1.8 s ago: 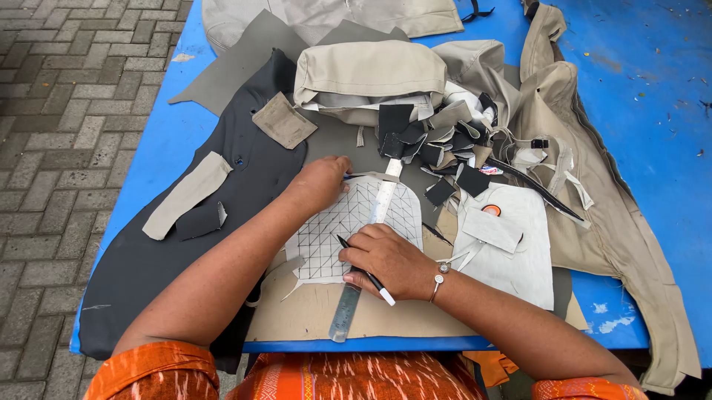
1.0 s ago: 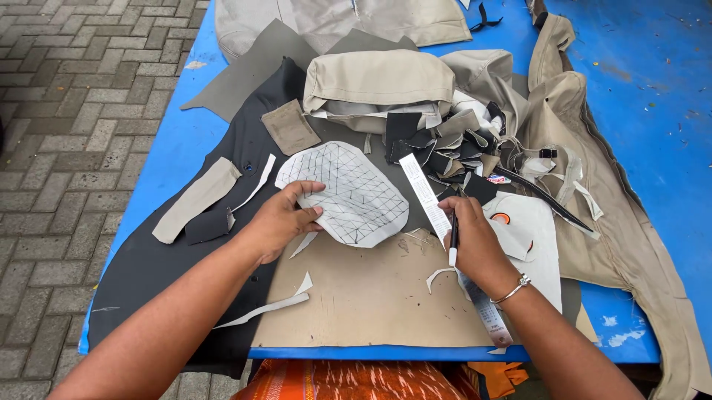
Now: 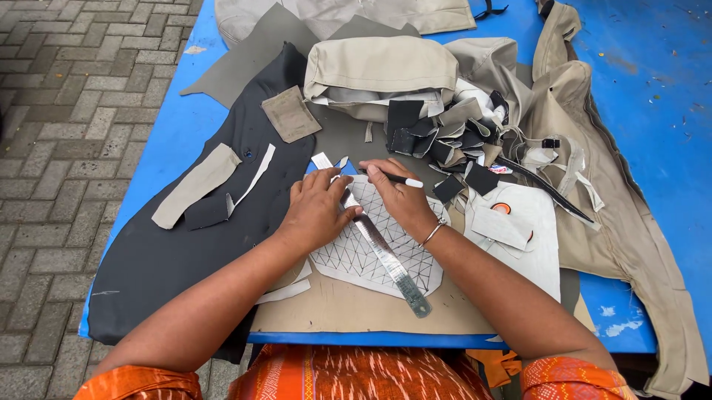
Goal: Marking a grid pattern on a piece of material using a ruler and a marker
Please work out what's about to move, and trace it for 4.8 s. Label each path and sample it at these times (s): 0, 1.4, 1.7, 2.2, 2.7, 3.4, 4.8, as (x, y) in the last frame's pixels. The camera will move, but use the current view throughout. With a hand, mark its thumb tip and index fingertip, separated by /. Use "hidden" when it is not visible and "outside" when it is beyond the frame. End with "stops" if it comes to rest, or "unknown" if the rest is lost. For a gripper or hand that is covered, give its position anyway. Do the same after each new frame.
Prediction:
steel ruler: (373, 236) (373, 232) (373, 232) (374, 232) (382, 238) (386, 232) (389, 216)
black marker with white end: (394, 178) (383, 187) (387, 189) (406, 178) (408, 184) (413, 180) (403, 188)
left hand: (359, 209)/(350, 179) (363, 209)/(348, 187) (364, 209)/(347, 187) (364, 209)/(349, 186) (368, 215)/(358, 193) (364, 209)/(359, 188) (373, 227)/(372, 199)
right hand: (373, 166)/(361, 162) (362, 186)/(361, 184) (365, 189)/(366, 188) (381, 177)/(379, 175) (388, 186)/(385, 178) (391, 181)/(389, 171) (386, 188)/(381, 180)

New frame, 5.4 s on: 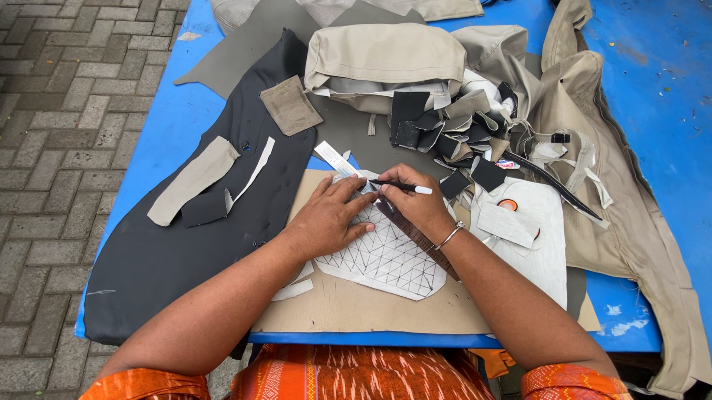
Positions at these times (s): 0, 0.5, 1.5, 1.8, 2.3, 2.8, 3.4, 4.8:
steel ruler: (392, 213) (392, 213) (393, 209) (393, 209) (395, 207) (395, 205) (395, 205) (407, 200)
black marker with white end: (400, 186) (407, 192) (412, 187) (410, 188) (426, 184) (421, 185) (423, 191) (444, 191)
left hand: (376, 224)/(375, 195) (375, 224)/(375, 196) (380, 221)/(380, 193) (380, 221)/(380, 192) (385, 220)/(382, 192) (385, 219)/(383, 188) (384, 218)/(383, 188) (412, 232)/(410, 200)
right hand: (386, 185)/(381, 177) (392, 190)/(388, 184) (395, 187)/(390, 179) (395, 187)/(391, 180) (408, 186)/(404, 183) (405, 186)/(402, 181) (408, 193)/(405, 191) (426, 192)/(424, 188)

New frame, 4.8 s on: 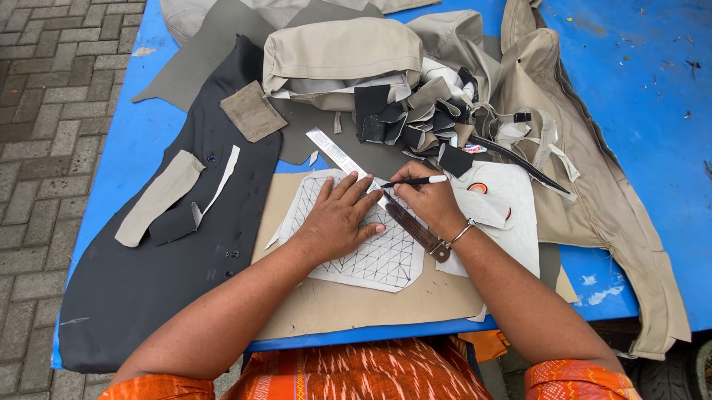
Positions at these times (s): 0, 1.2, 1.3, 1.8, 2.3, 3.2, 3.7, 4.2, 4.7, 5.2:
steel ruler: (378, 194) (384, 193) (384, 194) (384, 194) (386, 198) (388, 197) (369, 200) (391, 204) stops
black marker with white end: (414, 181) (420, 180) (420, 181) (435, 179) (432, 181) (425, 187) (443, 176) (429, 185) stops
left hand: (385, 225)/(382, 193) (391, 221)/(386, 191) (391, 220)/(386, 191) (391, 220)/(385, 191) (392, 222)/(388, 194) (393, 224)/(390, 193) (376, 215)/(372, 193) (396, 227)/(395, 199) stops
right hand: (397, 184)/(395, 180) (403, 183)/(402, 180) (403, 184)/(401, 181) (417, 183)/(413, 184) (415, 187)/(412, 187) (409, 193)/(408, 194) (424, 183)/(421, 184) (414, 193)/(413, 194) stops

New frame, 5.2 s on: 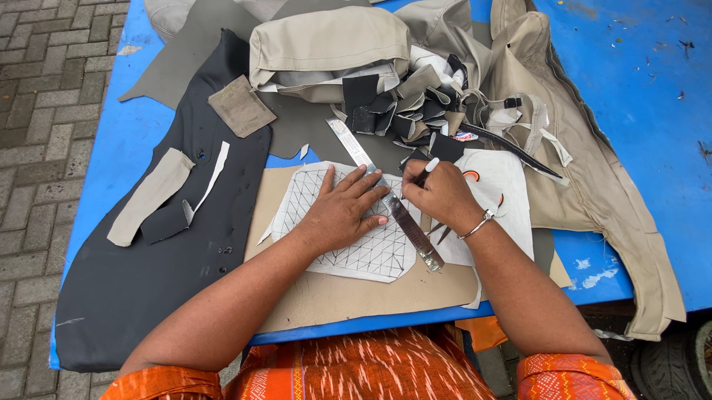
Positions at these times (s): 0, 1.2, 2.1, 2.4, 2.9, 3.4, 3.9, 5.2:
steel ruler: (385, 194) (384, 181) (341, 167) (321, 191) (314, 206) (313, 206) (314, 206) (321, 197)
black marker with white end: (423, 174) (403, 197) (382, 168) (349, 168) (336, 164) (336, 167) (332, 169) (332, 199)
left hand: (390, 216)/(388, 188) (356, 208)/(338, 152) (298, 176)/(274, 145) (300, 180)/(279, 151) (308, 202)/(296, 171) (306, 201)/(295, 171) (306, 200)/(296, 169) (287, 189)/(280, 172)
right hand: (406, 185)/(407, 187) (401, 200)/(390, 171) (359, 182)/(353, 152) (328, 163)/(320, 150) (319, 168)/(316, 163) (318, 172)/(313, 168) (316, 172)/(311, 167) (330, 216)/(322, 178)

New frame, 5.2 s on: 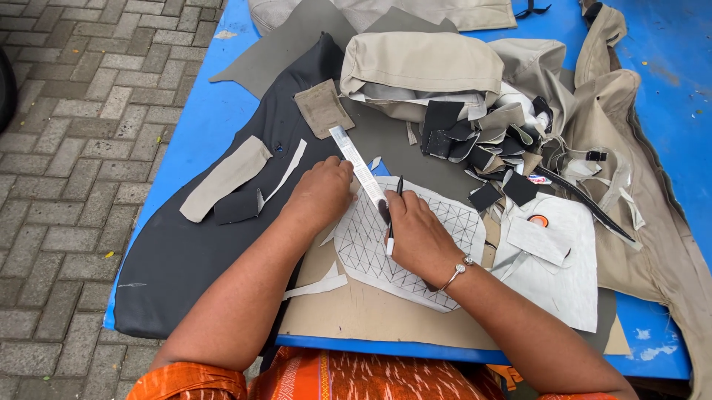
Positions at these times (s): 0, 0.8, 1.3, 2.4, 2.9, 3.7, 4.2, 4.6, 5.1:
steel ruler: (384, 211) (425, 146) (438, 142) (450, 149) (411, 176) (370, 214) stops
black marker with white end: (395, 216) (464, 182) (464, 178) (467, 180) (434, 192) (393, 165) (386, 178) stops
white grid-marked piece of material: (408, 242) (409, 243) (409, 242) (389, 176) stops
left hand: (349, 196)/(346, 179) (363, 204)/(357, 192) (375, 213)/(367, 188) (336, 159)/(330, 123) (335, 145)/(316, 104) (357, 203)/(330, 175) stops
right hand: (390, 232)/(389, 193) (462, 190)/(456, 161) (456, 177)/(462, 150) (462, 175)/(469, 149) (423, 197)/(427, 171) (376, 172)/(370, 169) (367, 185)/(363, 181) stops

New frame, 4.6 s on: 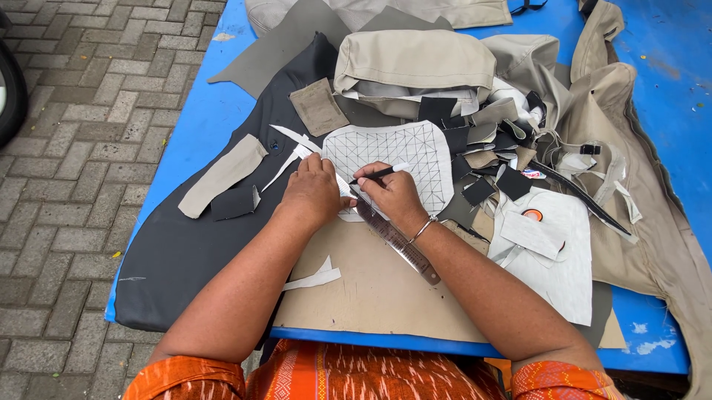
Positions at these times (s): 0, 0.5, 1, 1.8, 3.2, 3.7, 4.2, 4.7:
steel ruler: (367, 212) (367, 212) (368, 213) (374, 217) (382, 213) (381, 211) (396, 226) (386, 211)
black marker with white end: (378, 173) (377, 174) (377, 181) (410, 186) (394, 185) (411, 183) (463, 162) (395, 213)
left hand: (352, 198)/(325, 168) (353, 199)/(325, 168) (356, 199)/(325, 167) (359, 204)/(334, 171) (366, 199)/(340, 166) (366, 198)/(341, 165) (377, 214)/(358, 181) (370, 186)/(357, 158)
right hand: (361, 180)/(356, 176) (359, 180)/(355, 176) (361, 186)/(358, 184) (390, 187)/(384, 179) (376, 186)/(369, 177) (392, 185)/(386, 185) (443, 153)/(437, 143) (395, 227)/(390, 201)

